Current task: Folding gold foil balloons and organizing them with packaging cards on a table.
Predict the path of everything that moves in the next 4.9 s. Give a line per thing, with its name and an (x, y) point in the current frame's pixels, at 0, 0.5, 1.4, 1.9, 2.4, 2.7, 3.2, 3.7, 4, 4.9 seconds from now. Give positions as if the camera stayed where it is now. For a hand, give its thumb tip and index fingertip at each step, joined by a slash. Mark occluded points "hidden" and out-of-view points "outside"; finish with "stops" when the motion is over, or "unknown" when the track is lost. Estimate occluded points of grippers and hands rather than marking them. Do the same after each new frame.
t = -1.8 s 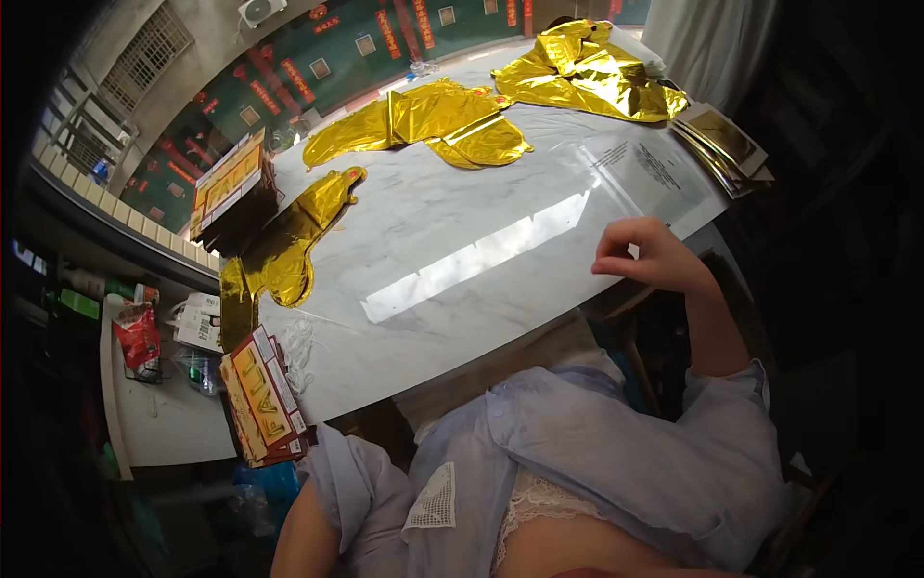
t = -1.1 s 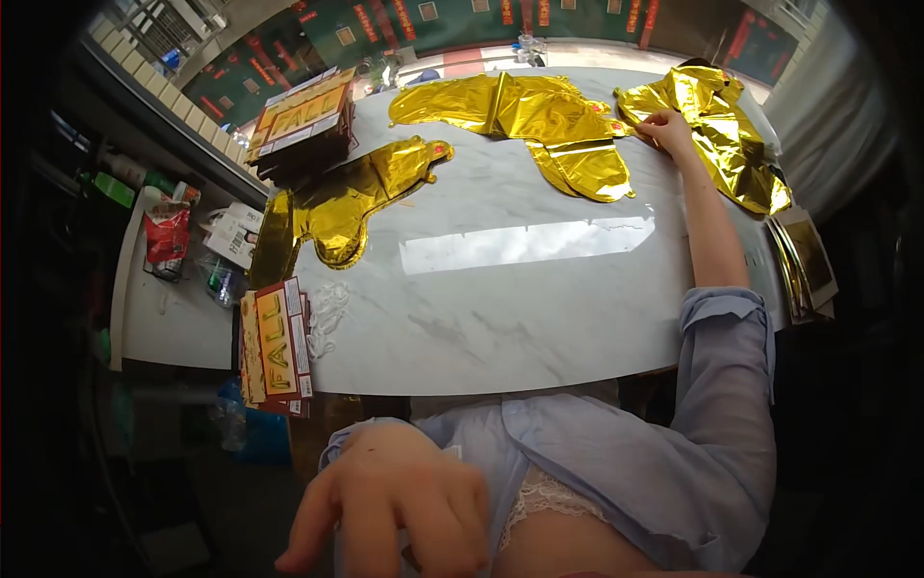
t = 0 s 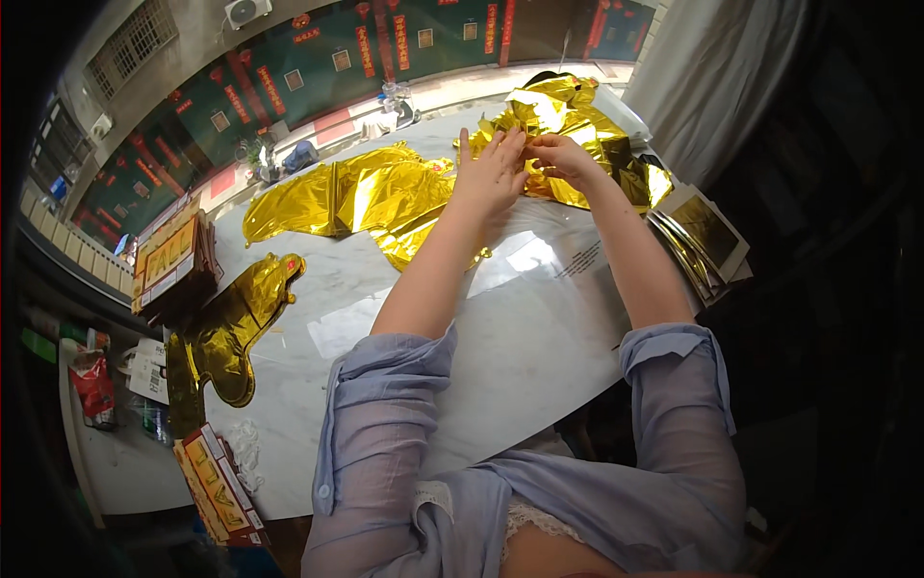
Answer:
gold foil letter A balloon: (570, 136) (713, 75) (417, 401) (389, 404) (375, 382) (341, 386) (357, 388) (378, 369) stops
left hand: (530, 173)/(520, 140) (516, 176)/(511, 174) (332, 408)/(331, 346) (335, 422)/(331, 374) (354, 418)/(339, 368) (473, 401)/(488, 341) (476, 322)/(496, 277) (337, 227)/(329, 215) (392, 247)/(389, 230) (421, 268)/(423, 249)
right hand: (527, 146)/(526, 148) (789, 60)/(780, 50) (409, 452)/(398, 405) (430, 420)/(414, 366) (464, 428)/(434, 381) (404, 394)/(360, 365) (434, 296)/(428, 277) (462, 251)/(463, 246) (456, 233)/(458, 229) (446, 234)/(466, 231)

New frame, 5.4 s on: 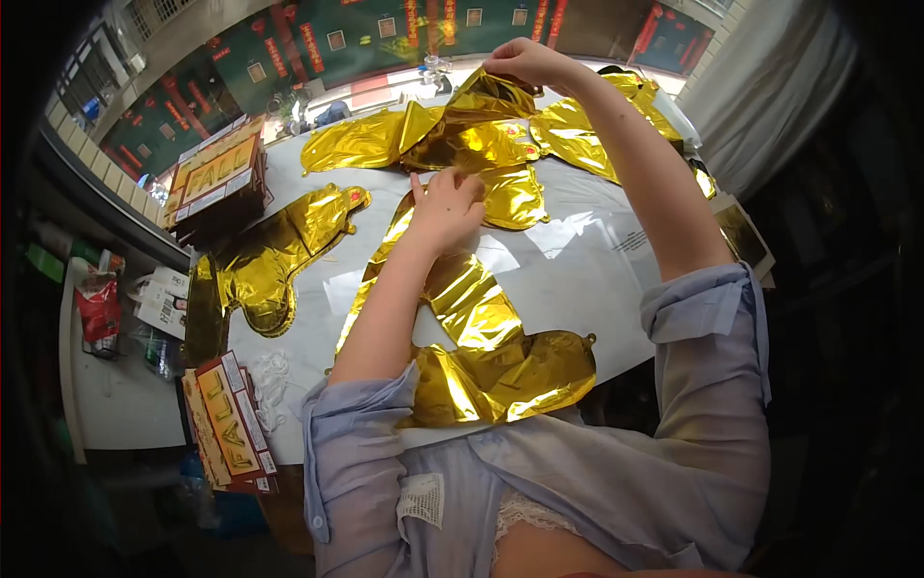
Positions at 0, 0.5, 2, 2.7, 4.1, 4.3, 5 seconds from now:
gold foil letter L balloon: (455, 123) (491, 6) (661, 374) (471, 299) (450, 309) (450, 312) (427, 311)
left hand: (477, 207)/(476, 182) (454, 168)/(421, 147) (514, 303)/(536, 287) (370, 373)/(377, 356) (332, 380)/(335, 343) (338, 378)/(337, 344) (275, 333)/(256, 314)
right hand: (483, 60)/(489, 69) outside (773, 370)/(773, 361) (631, 347)/(608, 338) (511, 318)/(485, 280) (513, 319)/(489, 277) (274, 307)/(270, 291)

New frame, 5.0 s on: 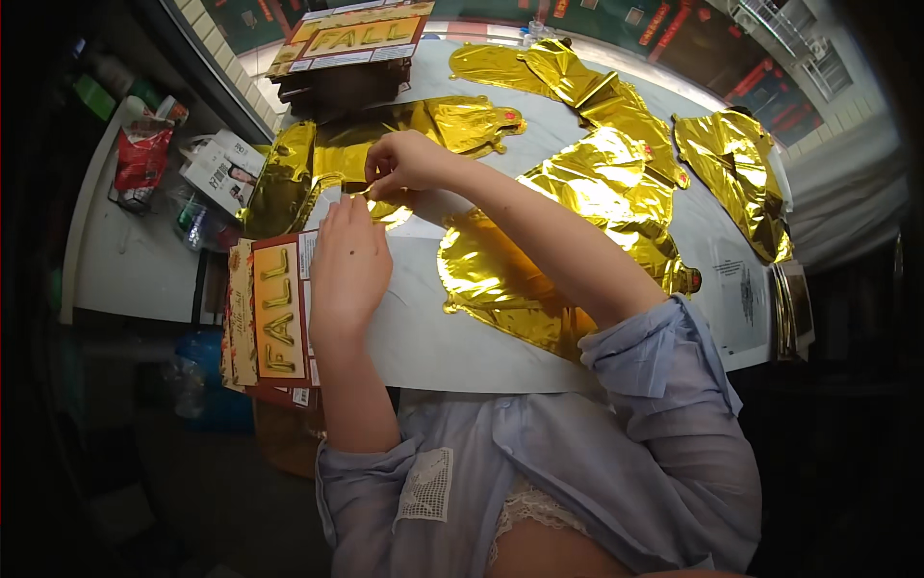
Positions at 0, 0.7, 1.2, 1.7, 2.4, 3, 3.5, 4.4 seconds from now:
gold foil letter F balloon: (361, 152) (357, 152) (354, 146) (349, 149) (592, 163) (629, 419) (609, 364) (577, 297)
left hand: (377, 226)/(355, 199) (383, 207)/(363, 189) (371, 184)/(363, 172) (385, 190)/(357, 151) (577, 211)/(566, 184) (580, 435)/(623, 402) (464, 403)/(486, 326) (437, 237)/(435, 196)
right hand: (370, 199)/(370, 181) (364, 173)/(373, 171) (365, 158)/(374, 163) (366, 107)/(373, 104) (691, 224)/(667, 205) (701, 340)/(645, 258) (714, 322)/(713, 275) (664, 262)/(664, 237)

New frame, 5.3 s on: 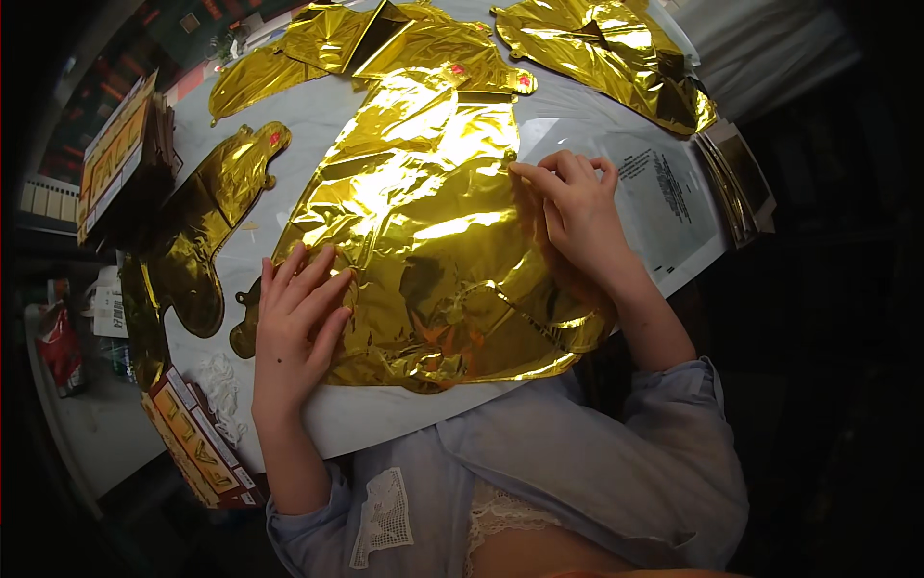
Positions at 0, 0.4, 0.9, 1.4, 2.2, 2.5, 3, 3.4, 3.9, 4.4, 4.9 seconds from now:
gold foil letter A balloon: (404, 137) (404, 137) (404, 137) (404, 137) (388, 145) (385, 154) (409, 150) (416, 132) (411, 127) (412, 135) (390, 141)
gold foil letter F balloon: (433, 286) (433, 287) (437, 285) (442, 283) (424, 255) (427, 268) (450, 279) (455, 279) (459, 275) (455, 265) (428, 250)
left hand: (338, 308)/(343, 271) (343, 312)/(344, 274) (338, 311)/(341, 273) (338, 307)/(340, 271) (340, 304)/(342, 268) (342, 305)/(342, 270) (333, 302)/(340, 271) (330, 302)/(338, 262) (405, 290)/(420, 231) (402, 284)/(419, 227) (391, 279)/(405, 211)
right hand: (548, 194)/(517, 169) (549, 192)/(517, 169) (592, 239)/(584, 219) (567, 355)/(570, 342) (486, 191)/(486, 184) (537, 243)/(542, 233) (583, 332)/(565, 308) (573, 334)/(569, 327) (573, 333)/(569, 327) (585, 281)/(580, 275) (475, 179)/(479, 174)

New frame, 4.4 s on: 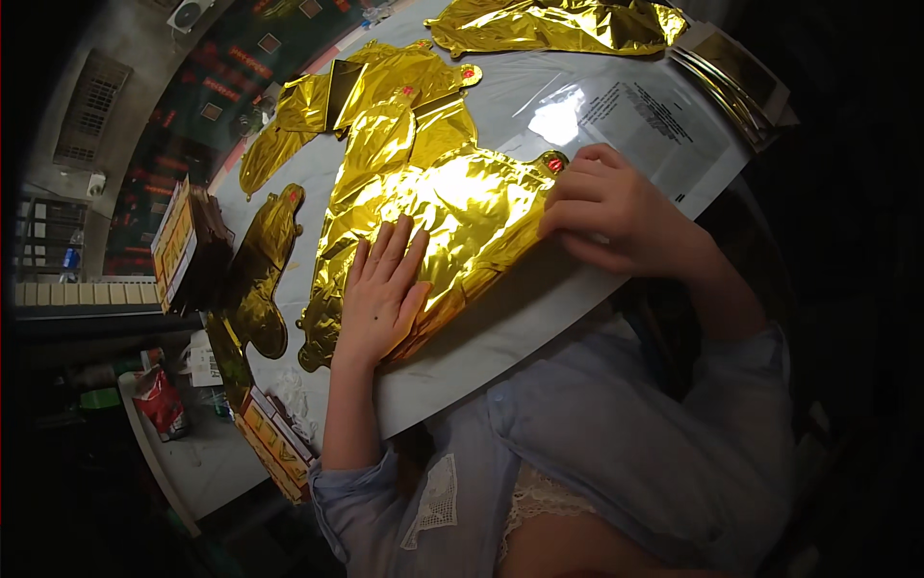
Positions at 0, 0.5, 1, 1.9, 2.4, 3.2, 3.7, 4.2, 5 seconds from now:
gold foil letter A balloon: (372, 162) (375, 169) (374, 166) (372, 170) (377, 173) (373, 174) (379, 174) (376, 187) (372, 186)
gold foil letter F balloon: (448, 253) (435, 247) (430, 251) (428, 250) (423, 256) stops
left hand: (421, 282)/(422, 230) (408, 279)/(405, 220) (435, 293)/(417, 230) (398, 282)/(398, 231) (326, 266)/(331, 225) (382, 326)/(342, 281) (384, 323)/(339, 279) (335, 349)/(298, 302) (466, 335)/(421, 283)
right hand: (568, 234)/(552, 230) (461, 174)/(465, 168) (471, 201)/(462, 188) (482, 220)/(454, 195) (484, 221)/(458, 191) (485, 220)/(467, 187) (485, 219)/(472, 186) (488, 214)/(467, 181) (471, 273)/(436, 208)

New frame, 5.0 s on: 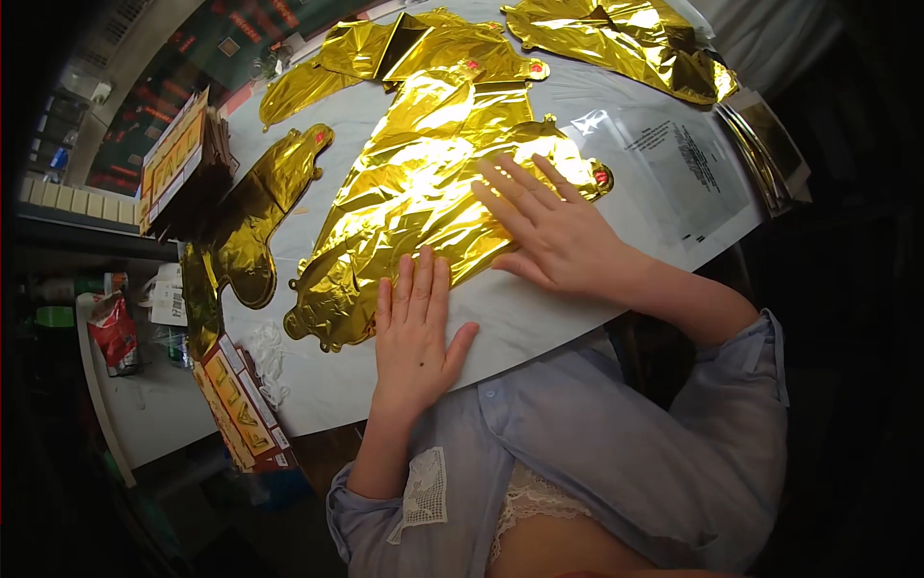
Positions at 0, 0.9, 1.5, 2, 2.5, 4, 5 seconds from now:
gold foil letter A balloon: (419, 144) (416, 153) (452, 201) (454, 201) (456, 196) (438, 211) (463, 195)
gold foil letter F balloon: (448, 231) (442, 238) (466, 282) (467, 279) (467, 275) (453, 288) (480, 277)
left hand: (472, 322)/(437, 259) (476, 318)/(440, 255) (504, 378)/(471, 311) (493, 367)/(477, 301) (469, 360)/(443, 295) (337, 343)/(313, 301) (363, 335)/(346, 287)
right hand: (496, 260)/(479, 185) (539, 251)/(527, 241) (562, 310)/(553, 300) (562, 315)/(554, 299) (556, 274)/(542, 226) (613, 251)/(619, 203) (611, 245)/(611, 191)

